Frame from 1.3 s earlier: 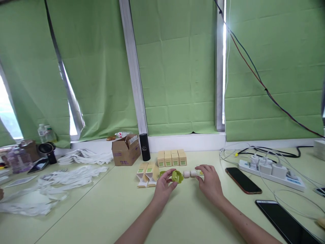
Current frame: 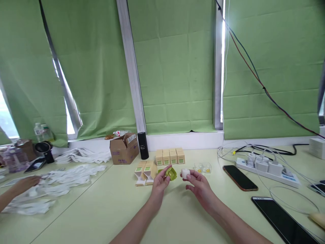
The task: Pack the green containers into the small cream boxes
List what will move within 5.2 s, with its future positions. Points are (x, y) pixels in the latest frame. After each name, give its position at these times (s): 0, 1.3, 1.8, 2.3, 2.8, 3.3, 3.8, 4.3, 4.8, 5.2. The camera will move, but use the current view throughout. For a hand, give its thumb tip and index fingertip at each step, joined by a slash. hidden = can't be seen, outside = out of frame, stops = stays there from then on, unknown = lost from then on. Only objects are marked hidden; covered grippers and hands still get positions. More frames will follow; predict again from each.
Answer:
green container lid with loop: (171, 174) (178, 180) stops
white cylindrical insert: (185, 174) (183, 180) (183, 180) (184, 179) (183, 181) (182, 183) (180, 182) stops
left hand: (171, 177)/(171, 167) (178, 180)/(176, 174) (182, 184)/(176, 179) (181, 184)/(178, 173) (180, 184)/(180, 171) (183, 181)/(184, 175) (184, 180)/(183, 175) (182, 181)/(181, 172) (184, 182)/(182, 174) (184, 183)/(183, 174)
right hand: (188, 175)/(185, 173) (182, 180)/(181, 174) (182, 179)/(179, 176) (182, 179)/(181, 176) (181, 180)/(182, 181) (186, 186)/(179, 179) (187, 186)/(177, 176) (187, 186)/(177, 175) (187, 185)/(178, 177) (187, 185)/(177, 178)

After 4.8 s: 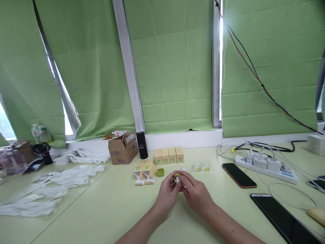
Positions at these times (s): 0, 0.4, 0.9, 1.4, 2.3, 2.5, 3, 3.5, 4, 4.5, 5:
green container lid with loop: (177, 177) (176, 177) (176, 178) (179, 175) (178, 177) (176, 175) (172, 173) (171, 172) (169, 170) (172, 172) (175, 174)
white cylindrical insert: (178, 180) (178, 180) (179, 180) (183, 173) (179, 177) (179, 178) (175, 175) (175, 174) (173, 173) (175, 175) (178, 178)
clear container body: (206, 167) (206, 167) (206, 167) (206, 167) (206, 167) (206, 167) (207, 168) (208, 163) (183, 179) stops
left hand: (183, 181)/(181, 172) (183, 182)/(181, 173) (183, 180)/(181, 172) (170, 174)/(172, 168) (179, 179)/(177, 174) (176, 173)/(177, 178) (171, 171)/(174, 179) (170, 171)/(173, 177) (169, 170)/(171, 174) (171, 172)/(173, 173) (173, 174)/(175, 174)
right hand: (185, 184)/(177, 176) (186, 184)/(176, 177) (184, 185)/(177, 174) (183, 178)/(184, 171) (188, 174)/(183, 183) (186, 174)/(185, 181) (210, 171)/(207, 165) (208, 166)/(207, 166) (182, 182)/(186, 171) (180, 184)/(183, 172) (180, 183)/(183, 172)

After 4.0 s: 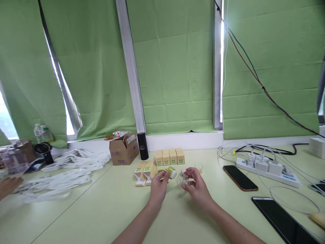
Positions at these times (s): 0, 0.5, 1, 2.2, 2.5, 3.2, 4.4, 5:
green container lid with loop: (170, 171) (173, 174) (175, 176) (177, 177) (178, 178) (181, 177) (185, 170) (180, 175)
white cylindrical insert: (173, 174) (176, 177) (178, 180) hidden hidden hidden (186, 174) hidden
left hand: (169, 171)/(172, 175) (172, 174)/(173, 174) (174, 176)/(175, 175) (177, 181)/(173, 172) (175, 178)/(172, 171) (179, 182)/(176, 173) (171, 177)/(172, 179) (177, 179)/(175, 172)
right hand: (183, 184)/(187, 172) (181, 186)/(183, 174) (180, 184)/(184, 174) (181, 182)/(184, 173) (181, 181)/(184, 173) (184, 178)/(185, 169) (193, 173)/(187, 172) (185, 178)/(185, 169)

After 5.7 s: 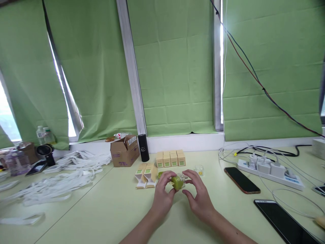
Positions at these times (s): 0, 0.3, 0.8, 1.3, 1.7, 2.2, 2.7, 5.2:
green container lid with loop: (177, 183) (180, 185) (184, 183) (182, 187) (181, 188) stops
clear container body: (181, 178) (183, 184) (183, 190) (181, 194) stops
small cream box: (150, 175) (150, 175) (150, 175) (152, 172) (153, 172) (152, 171) (154, 162) (178, 173)
left hand: (175, 189)/(176, 177) (175, 191)/(179, 177) (157, 174)/(159, 168) (151, 174)/(147, 170) (153, 177)/(150, 175) (148, 179)/(147, 171) (149, 172)/(148, 163) (172, 177)/(172, 170)
right hand: (186, 188)/(183, 174) (187, 191)/(179, 177) (187, 192)/(183, 179) (187, 197)/(181, 185) (187, 198)/(182, 181) (185, 193)/(182, 175) (184, 188)/(183, 173) (188, 182)/(181, 172)

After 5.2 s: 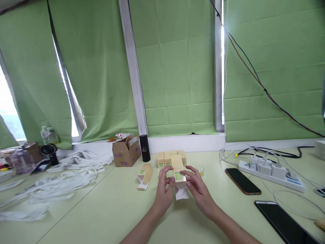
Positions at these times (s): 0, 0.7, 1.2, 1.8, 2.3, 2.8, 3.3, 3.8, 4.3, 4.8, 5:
small cream box: (179, 173) (179, 174) (181, 174) (181, 175) (182, 174) (179, 173) (179, 173) (179, 172) (179, 172) (179, 164) (173, 167)
left hand: (173, 177)/(173, 170) (178, 181)/(177, 172) (178, 181)/(178, 172) (178, 184)/(179, 171) (182, 188)/(178, 169) (178, 182)/(175, 171) (178, 181)/(174, 172) (178, 181)/(175, 171) (177, 179)/(175, 173) (176, 180)/(174, 167) (173, 177)/(169, 167)
right hand: (188, 182)/(182, 173) (187, 182)/(183, 172) (187, 181)/(184, 172) (187, 179)/(185, 173) (187, 179)/(184, 172) (186, 183)/(182, 174) (184, 185)/(181, 175) (184, 184)/(182, 175) (186, 181)/(182, 176) (183, 190)/(180, 173) (184, 195)/(179, 175)

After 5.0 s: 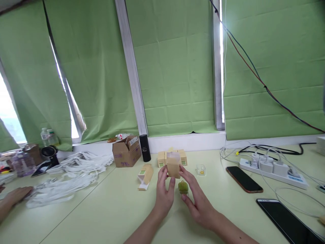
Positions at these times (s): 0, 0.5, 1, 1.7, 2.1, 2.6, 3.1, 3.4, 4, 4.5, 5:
green container lid with loop: (183, 186) (183, 186) (187, 184) (191, 177) (189, 171) (188, 173) (189, 174) (186, 179) (182, 185) (183, 188) (182, 189)
clear container body: (183, 193) (183, 194) (187, 191) (187, 177) (182, 173) (182, 175) (184, 176) (182, 181) hidden hidden hidden
small cream box: (174, 166) (168, 173) (175, 184) (176, 185) (183, 191) (184, 193) stops
left hand: (173, 177)/(170, 166) (172, 178)/(165, 170) (172, 191)/(172, 177) (172, 176)/(173, 171) (179, 180)/(179, 173) (179, 181)/(180, 173) (174, 186)/(178, 174) stops
right hand: (184, 194)/(179, 174) (189, 192)/(180, 178) (192, 192)/(187, 178) (193, 182)/(190, 171) (191, 176)/(193, 167) (190, 178)/(190, 169) (191, 180)/(192, 169) (189, 185)/(187, 175) (188, 186)/(185, 186) (187, 184)/(184, 189) (186, 183)/(183, 190)

